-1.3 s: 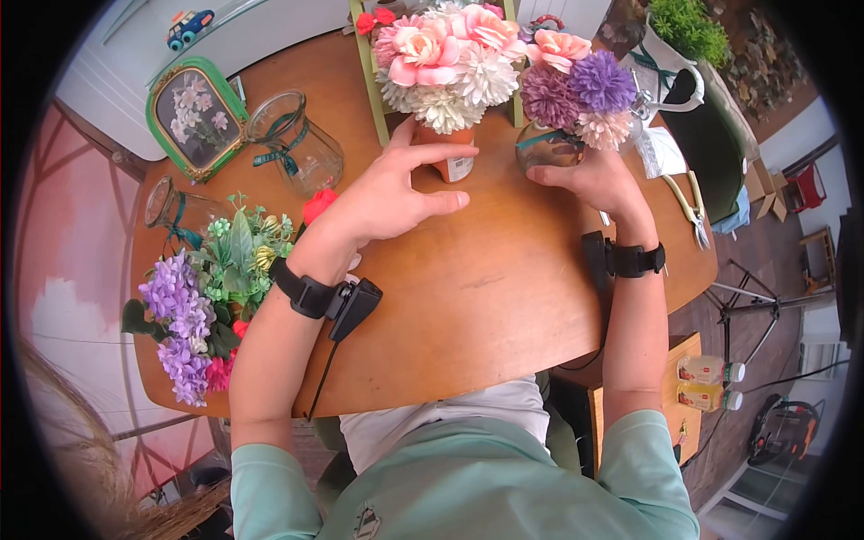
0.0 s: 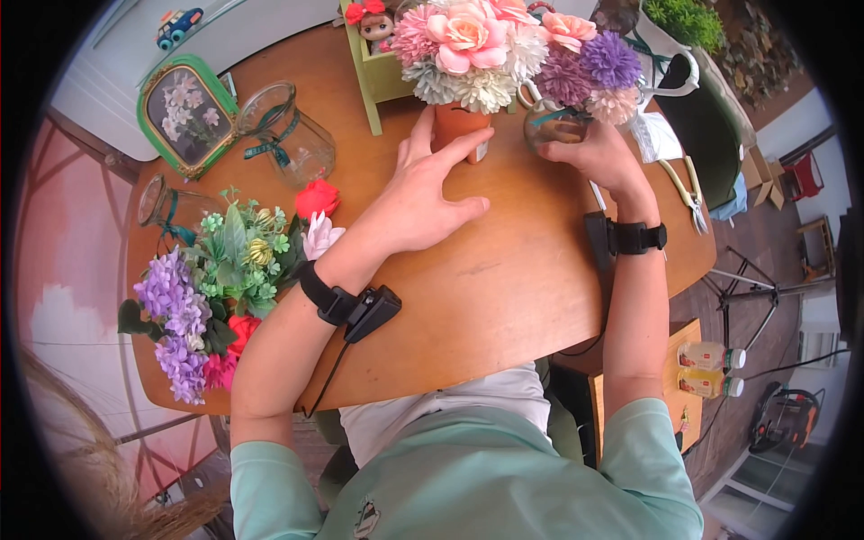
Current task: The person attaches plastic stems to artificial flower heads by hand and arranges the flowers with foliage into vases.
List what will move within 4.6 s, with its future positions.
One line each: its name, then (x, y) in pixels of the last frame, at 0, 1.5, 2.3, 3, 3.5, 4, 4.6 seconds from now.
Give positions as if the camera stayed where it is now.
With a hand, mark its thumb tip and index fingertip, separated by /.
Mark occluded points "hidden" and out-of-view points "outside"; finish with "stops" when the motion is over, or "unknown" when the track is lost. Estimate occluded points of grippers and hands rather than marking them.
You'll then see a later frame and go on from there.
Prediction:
right hand: (544, 149)/(549, 113) (484, 172)/(507, 146) (460, 164)/(472, 124) (481, 152)/(479, 124) (478, 147)/(468, 116) (522, 158)/(544, 177) (557, 152)/(576, 109)

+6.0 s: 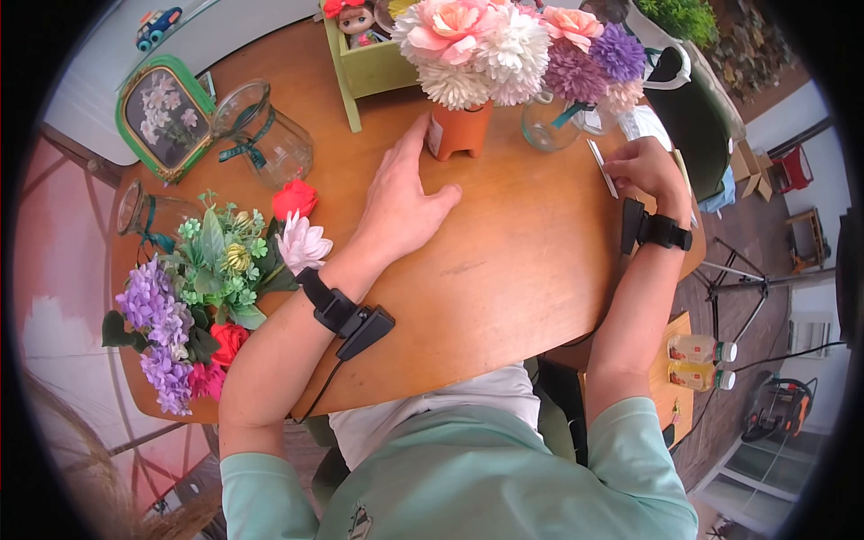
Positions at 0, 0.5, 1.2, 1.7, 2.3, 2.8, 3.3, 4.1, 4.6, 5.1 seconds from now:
large glass vase with teal ribbon: (263, 135) (263, 135) (263, 135) (263, 135) (276, 131) (404, 219) (396, 223) stops
thin white stick: (643, 225) (643, 225) (643, 225) (643, 225) (643, 225) (643, 225) (643, 225) (643, 225) (643, 225) (635, 198)
right hand: (610, 169)/(613, 168) (602, 174)/(608, 165) (593, 137)/(610, 149) (545, 196)/(560, 195) (402, 182)/(403, 175) (461, 278)/(377, 171) (404, 297)/(367, 202) (408, 295)/(368, 208) (615, 171)/(627, 169) (640, 193)/(646, 198)

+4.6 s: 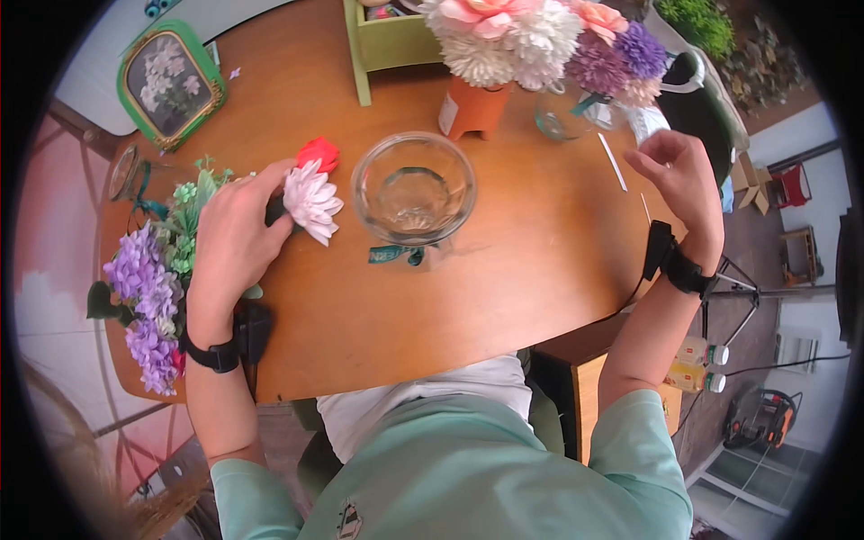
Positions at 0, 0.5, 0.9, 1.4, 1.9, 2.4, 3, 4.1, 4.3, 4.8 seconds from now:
pale pink dahlia and red rose bunch: (311, 189) (316, 188) (305, 189) (296, 202) (290, 156) (317, 137) (307, 146) (329, 137) stops
green foliage bunch with yellow buds: (196, 209) (196, 209) (196, 209) (196, 209) (197, 186) (200, 182) (219, 194) (241, 145) stops
thin white stick: (647, 209) (641, 195) (635, 182) (620, 157) stops
left hand: (289, 216)/(294, 165) (289, 215)/(294, 166) (286, 227)/(285, 162) (255, 270)/(243, 249) (247, 216)/(242, 194) (268, 191)/(262, 157) (221, 265)/(211, 253) (261, 240)/(249, 234) (268, 258)/(256, 249) (288, 248)/(273, 242)
right hand: (627, 165)/(638, 165) (645, 191)/(651, 197) (615, 159)/(625, 165) (526, 226)/(526, 171) (407, 292)/(374, 185) (394, 284)/(373, 192) (394, 279)/(374, 192) (399, 280)/(376, 185) stops

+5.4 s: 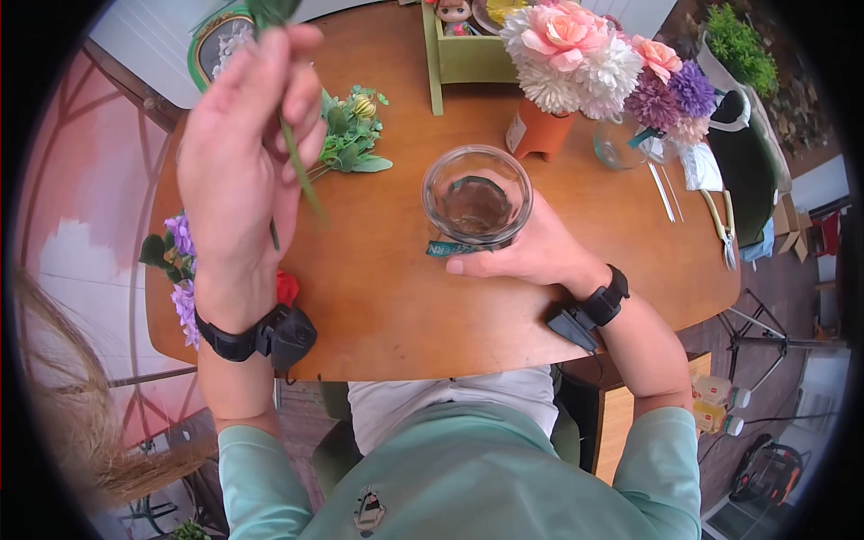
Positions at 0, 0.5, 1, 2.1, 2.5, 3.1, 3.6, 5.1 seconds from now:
large glass vase with teal ribbon: (475, 207) (475, 207) (469, 211) (456, 238) stops
pale pink dahlia and red rose bunch: (275, 27) (434, 21) (451, 15) (471, 71) (533, 106) (562, 87) (520, 76) (469, 6)
green foliage bunch with yellow buds: (346, 132) (346, 132) (346, 132) (346, 132) (328, 130) (345, 74) (200, 52) (478, 124)
left hand: (298, 52)/(336, 65) (461, 47)/(470, 69) (464, 24)/(457, 97) (430, 209)/(425, 164) (294, 182)/(276, 161) (310, 155)/(306, 137) (249, 55)/(260, 24) (352, 179)/(358, 133)
right hand: (453, 272)/(446, 198) (449, 266)/(443, 193) (444, 279)/(437, 186) (467, 175)/(457, 129) (470, 225)/(470, 165) (479, 191)/(483, 143) (472, 183)/(463, 154) (466, 241)/(455, 207)

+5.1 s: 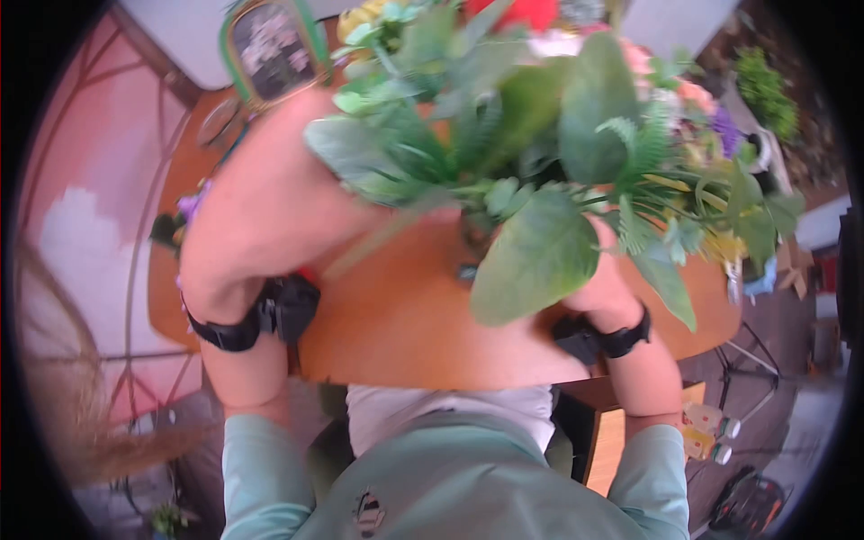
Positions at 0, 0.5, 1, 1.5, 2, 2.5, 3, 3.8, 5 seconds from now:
pale pink dahlia and red rose bunch: (529, 30) (531, 35) (528, 26) (526, 33) (523, 26) (550, 24) (564, 28) (631, 85) (656, 75)
green foliage bunch with yellow buds: (540, 155) (495, 158) (504, 144) (500, 145) (511, 156) (543, 137) (584, 129) (599, 160) (577, 132)
leafy sprig with yellow-green berries: hidden (194, 239) (194, 239) (194, 239) (167, 184) (172, 302) (417, 195) (418, 222) (444, 164)
purple hydrangea bunch: (184, 223) (184, 223) (252, 188) (307, 152) (307, 152) (307, 152) (307, 152) (307, 152) (330, 152)
red and magenta flower bunch: (299, 286) (299, 286) (334, 189) hidden hidden hidden hidden hidden (391, 128)
left hand: (412, 192)/(420, 144) (228, 338)/(196, 249) (344, 235)/(305, 177) (262, 221)/(266, 206) (167, 232)/(166, 233) (344, 246)/(334, 183) (411, 262)/(407, 194) (418, 244)/(418, 193) (290, 212)/(268, 219)
right hand: (501, 261)/(492, 227) (521, 242)/(520, 192) (516, 230)/(515, 183) (508, 248)/(511, 213) (532, 236)/(530, 187) (520, 217)/(517, 196) (515, 234)/(508, 218) (501, 252)/(499, 225) (481, 256)/(490, 193)

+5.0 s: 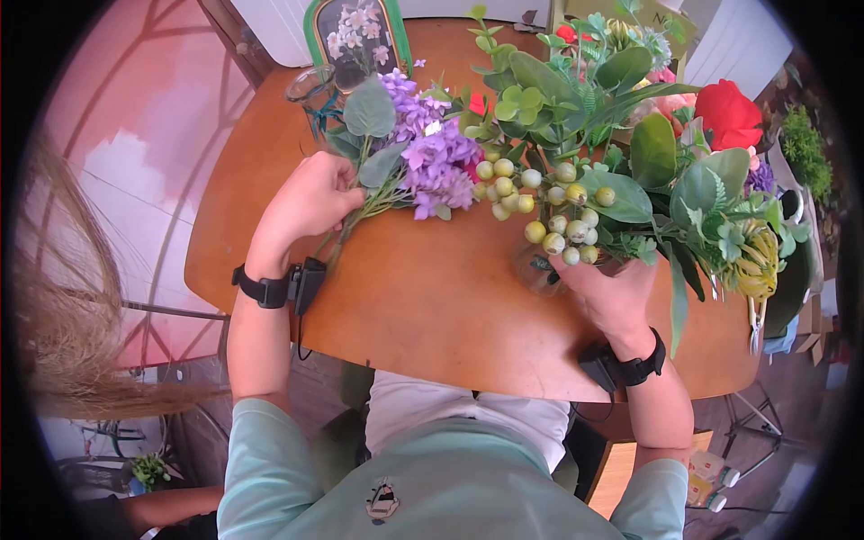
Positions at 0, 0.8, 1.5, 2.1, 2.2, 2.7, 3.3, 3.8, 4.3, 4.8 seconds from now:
pale pink dahlia and red rose bunch: (715, 128) (710, 124) (715, 156) (696, 177) (699, 190) (679, 212) (692, 213) (747, 157) hidden hidden
green foliage bunch with yellow buds: (648, 169) (638, 154) (642, 205) (630, 185) (642, 192) (632, 116) (657, 146) (594, 108) (518, 77) (491, 130)
leafy sprig with yellow-green berries: (533, 175) (523, 168) hidden hidden hidden hidden hidden (488, 173) (489, 162) (529, 277)
purple hydrangea bunch: (412, 146) outside (481, 31) (434, 99) (434, 133) (447, 136) (593, 180) (664, 180) (680, 137) (676, 123)
sprig of small white rosebuds: hidden (405, 157) (405, 157) (405, 157) (405, 157) (405, 157) (405, 157) (405, 157) (388, 160) (397, 139)
left hand: (362, 194)/(338, 197) (251, 95)/(272, 64) (544, 198)/(538, 180) (513, 229)/(523, 206) (501, 241)/(507, 215) (485, 254)/(483, 208) (549, 260)/(567, 221) (511, 282)/(540, 246) (350, 205)/(327, 190) (360, 206)/(334, 201)
right hand: (547, 265)/(561, 210) (580, 232)/(570, 209) (583, 242)/(581, 208) (545, 265)/(572, 225) (549, 270)/(571, 234) (572, 245)/(582, 211) (560, 249)/(576, 212) (587, 253)/(576, 234) (573, 226)/(578, 215) (598, 225)/(591, 202)

